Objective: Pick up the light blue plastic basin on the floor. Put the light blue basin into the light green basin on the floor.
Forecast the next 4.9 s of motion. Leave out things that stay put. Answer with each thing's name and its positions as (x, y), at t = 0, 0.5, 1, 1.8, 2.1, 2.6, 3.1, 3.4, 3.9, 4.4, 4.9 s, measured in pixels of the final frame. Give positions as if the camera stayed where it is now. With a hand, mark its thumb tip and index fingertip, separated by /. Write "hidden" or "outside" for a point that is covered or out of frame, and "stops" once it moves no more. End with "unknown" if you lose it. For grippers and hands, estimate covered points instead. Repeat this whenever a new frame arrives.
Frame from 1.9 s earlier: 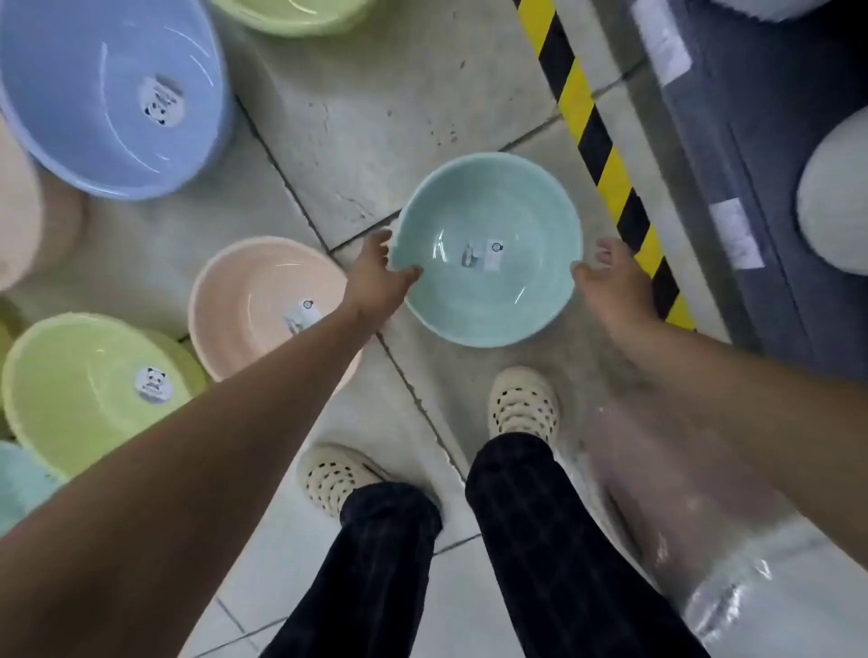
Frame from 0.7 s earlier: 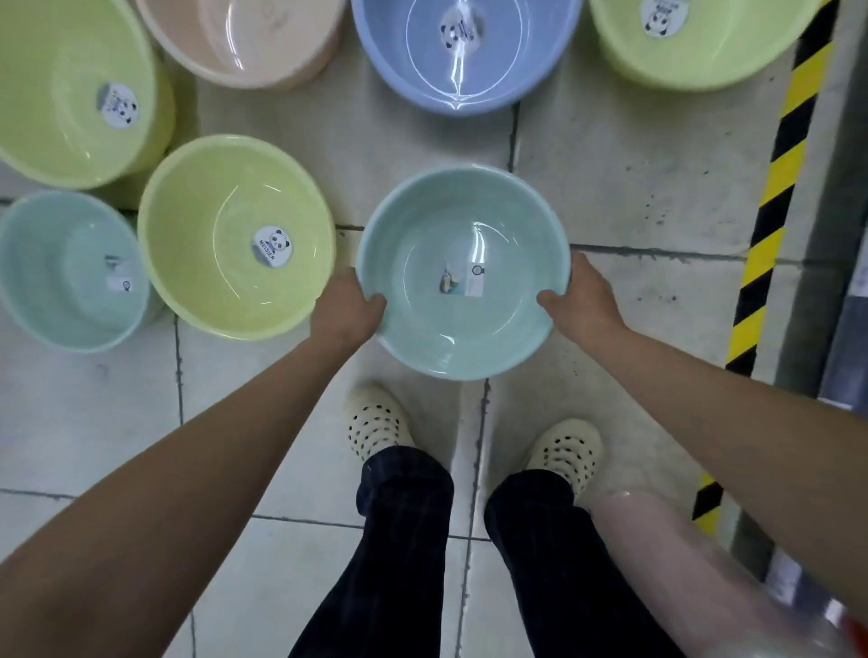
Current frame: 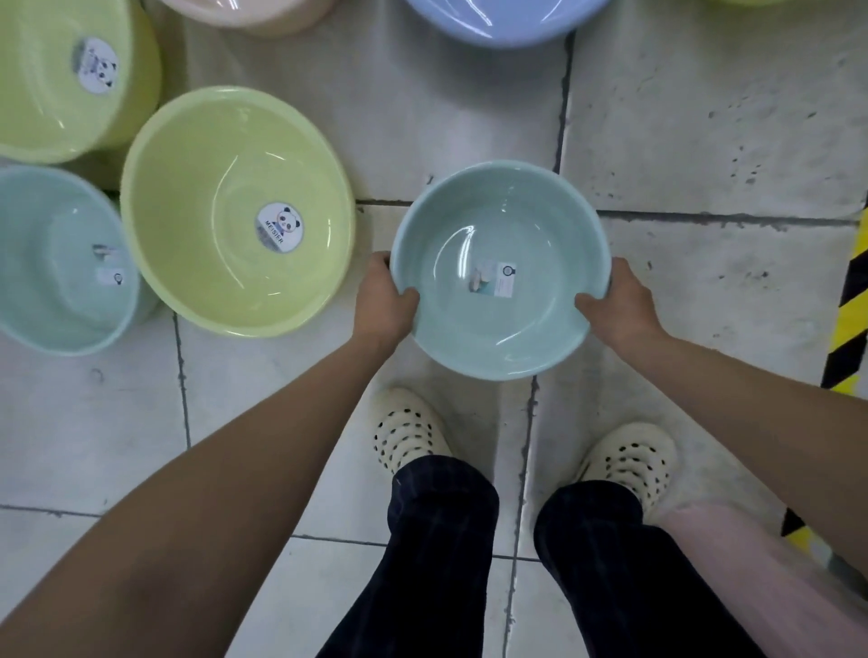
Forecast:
light blue basin with sticker: (500, 270) (440, 256) outside outside outside outside (36, 272) outside outside (109, 193) (220, 232)
left hand: (409, 291)/(396, 262) (290, 297)/(282, 278) outside outside outside outside (5, 355)/(15, 343) outside outside outside/(19, 232) (133, 259)/(134, 256)
right hand: (582, 294)/(595, 269) (585, 242)/(587, 191) (116, 59)/(136, 1) outside outside (6, 197)/outside (74, 217)/(85, 195) outside outside (223, 192)/(224, 159) (310, 234)/(328, 199)

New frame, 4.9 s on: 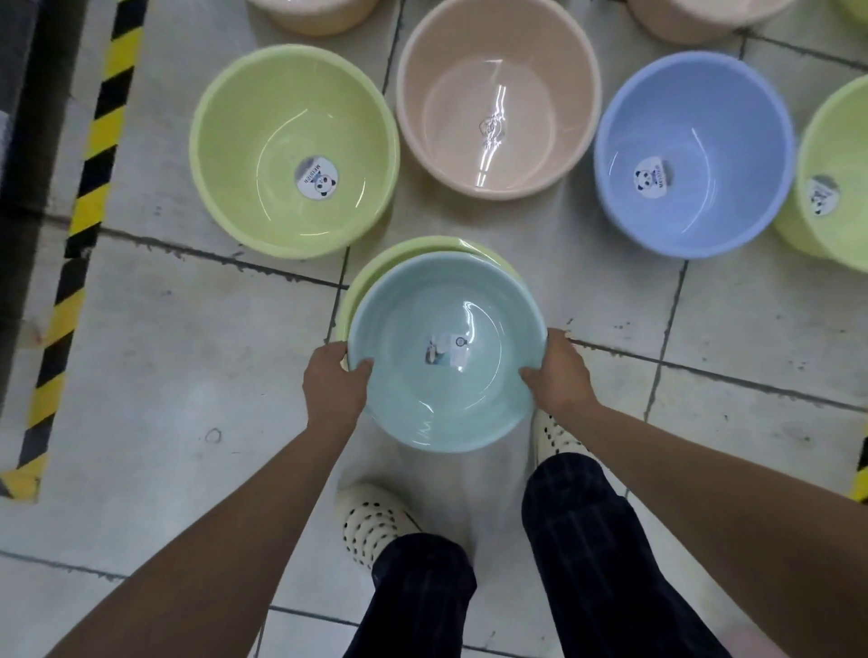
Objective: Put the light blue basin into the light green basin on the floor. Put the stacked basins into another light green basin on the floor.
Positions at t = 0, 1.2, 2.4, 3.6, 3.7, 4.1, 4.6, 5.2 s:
light blue basin with sticker: (446, 351) (444, 348) outside (275, 133) (279, 142) (291, 159) (286, 46) outside
light green panda basin: (423, 248) (443, 348) outside (257, 109) (262, 118) (277, 139) outside outside
left hand: (371, 361)/(358, 354) (373, 376)/(354, 367) outside (181, 107)/(178, 103) (189, 122)/(183, 114) (205, 159)/(191, 140) (149, 19)/(129, 12) outside
right hand: (528, 370)/(537, 341) (519, 346)/(531, 315) outside (342, 163)/(380, 170) (345, 171)/(377, 174) (354, 185)/(389, 171) (395, 79)/(446, 56) outside

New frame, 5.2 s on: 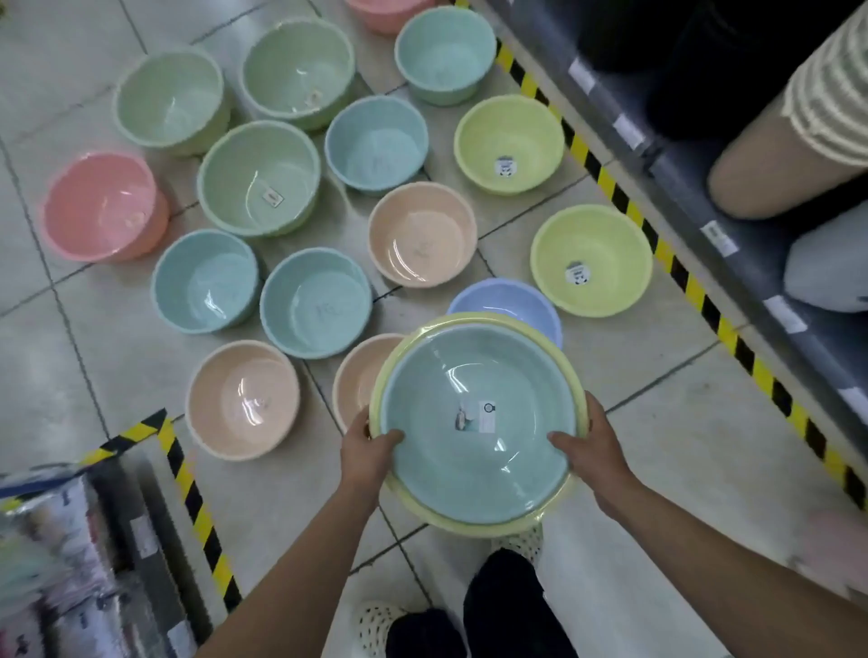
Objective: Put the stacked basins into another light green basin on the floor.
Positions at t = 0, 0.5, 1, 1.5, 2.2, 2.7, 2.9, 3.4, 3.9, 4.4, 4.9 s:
light blue basin with sticker: (479, 422) (515, 371) (516, 339) (509, 342) (512, 348) (564, 303) (603, 261) (655, 213) (629, 213) (616, 235) (601, 251)
light green panda basin: (479, 425) (516, 373) (516, 340) (509, 342) (512, 346) (563, 305) (602, 262) (655, 215) (629, 214) (616, 235) (600, 251)
left hand: (403, 439)/(389, 411) (443, 369)/(432, 342) (461, 342)/(447, 326) (463, 346)/(452, 332) (467, 355)/(455, 343) (509, 303)/(489, 291) (547, 255)/(526, 241) (587, 219)/(564, 203) (569, 216)/(550, 209) (568, 238)/(547, 238) (561, 251)/(546, 254)
right hand: (550, 436)/(569, 390) (580, 392)/(601, 363) (562, 355)/(578, 343) (553, 353)/(564, 340) (552, 358)/(564, 350) (620, 316)/(630, 302) (665, 273)/(674, 250) (728, 219)/(735, 190) (693, 219)/(703, 200) (669, 240)/(673, 221) (646, 261)/(652, 243)

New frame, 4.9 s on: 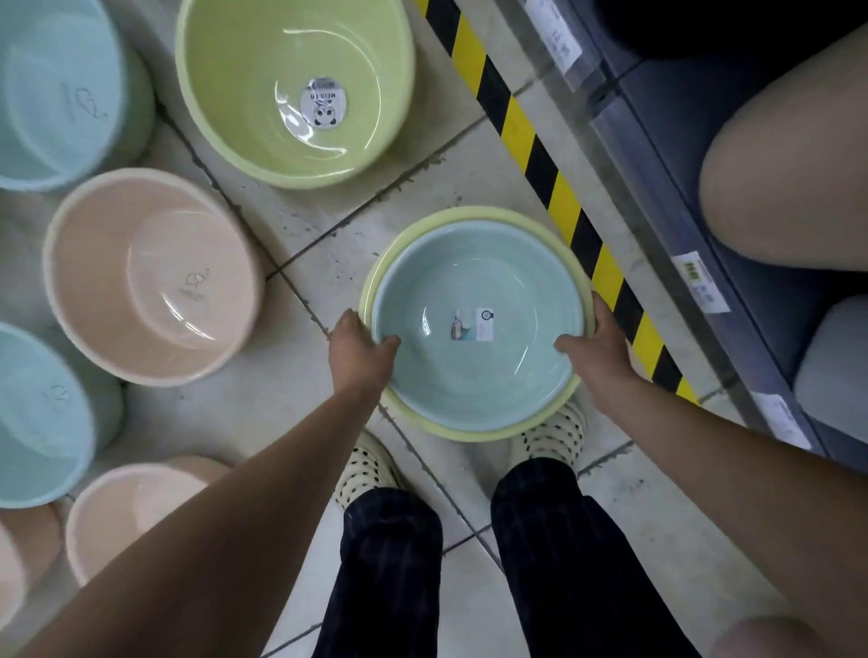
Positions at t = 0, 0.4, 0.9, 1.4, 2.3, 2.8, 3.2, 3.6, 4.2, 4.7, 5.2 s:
light blue basin with sticker: (479, 326) (475, 322) (394, 296) (119, 74) (236, 1) (300, 54) (309, 66) (274, 53) outside outside (90, 642)
light green panda basin: (477, 324) (474, 321) (394, 301) (121, 93) (236, 1) (298, 54) (309, 66) (276, 56) outside outside (90, 642)
left hand: (395, 342)/(377, 335) (393, 341)/(370, 315) (246, 334)/(234, 298) outside (130, 71)/(119, 58) (212, 113)/(198, 98) (232, 128)/(209, 111) (184, 122)/(173, 113) outside outside outside
right hand: (560, 343)/(580, 293) (554, 332)/(578, 284) (537, 286)/(552, 191) outside outside (385, 30)/(387, 5) (387, 37)/(401, 3) (362, 30)/outside outside outside (48, 578)/(29, 562)

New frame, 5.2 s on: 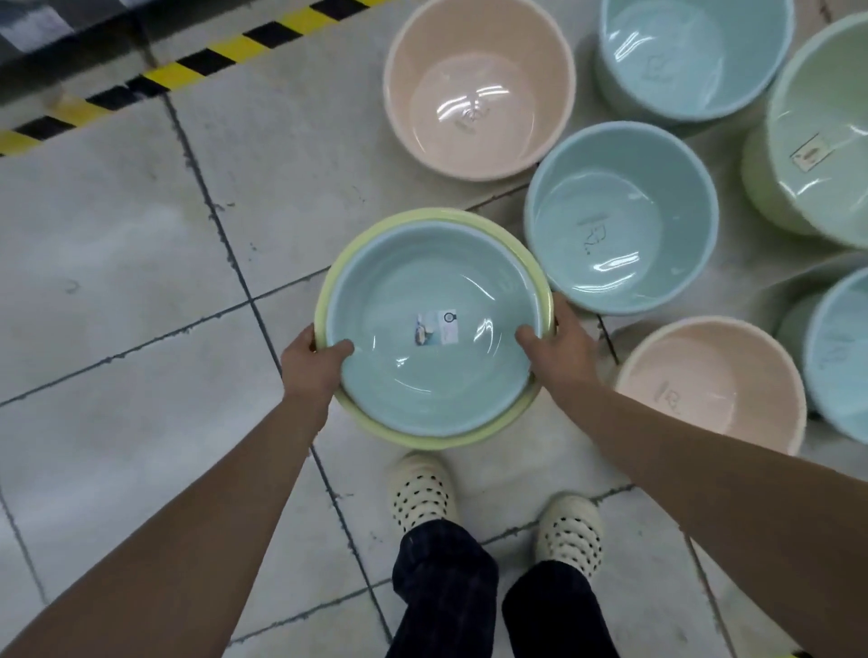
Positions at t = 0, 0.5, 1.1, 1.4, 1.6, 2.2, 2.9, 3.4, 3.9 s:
light blue basin with sticker: (434, 328) (441, 334) (445, 344) (501, 393) (618, 411) (834, 481) (750, 433) (722, 431) (734, 454)
light green panda basin: (434, 328) (442, 331) (445, 345) (501, 394) (618, 415) (834, 481) (751, 433) (724, 429) (734, 454)
left hand: (349, 349)/(343, 330) (366, 356)/(363, 339) (370, 362)/(364, 349) (400, 401)/(394, 379) (501, 405)/(491, 370) (741, 417)/(735, 385) (687, 388)/(677, 363) (669, 391)/(659, 364) (654, 409)/(658, 395)
right hand: (522, 329)/(532, 298) (515, 336)/(523, 322) (519, 342)/(528, 314) (600, 394)/(609, 357) (742, 431)/(758, 385) outside (812, 494)/(828, 480) (775, 487)/(798, 478) (802, 513)/(812, 494)

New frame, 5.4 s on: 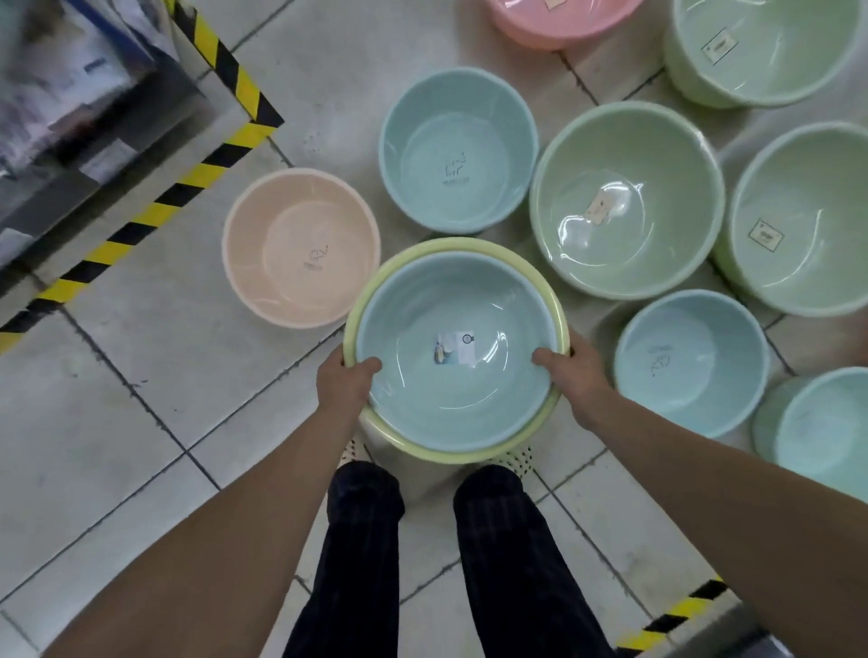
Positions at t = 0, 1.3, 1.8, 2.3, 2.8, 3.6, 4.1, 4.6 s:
light blue basin with sticker: (457, 350) (442, 335) (397, 331) (274, 251) (286, 253) (280, 233) (316, 108) (457, 116)
light green panda basin: (457, 350) (442, 332) (397, 330) (274, 252) (287, 254) (281, 236) (317, 116) (457, 129)
left hand: (378, 364)/(370, 350) (384, 335)/(379, 308) (319, 341)/(318, 320) (206, 286)/(200, 273) (235, 288)/(227, 273) (225, 262)/(219, 246) (232, 125)/(226, 109) (385, 122)/(384, 104)
right hand: (533, 356)/(539, 325) (496, 355)/(506, 333) (465, 336)/(477, 313) (347, 235)/(344, 207) (343, 236)/(343, 214) (337, 213)/(330, 194) (389, 113)/(392, 90) (522, 129)/(532, 105)

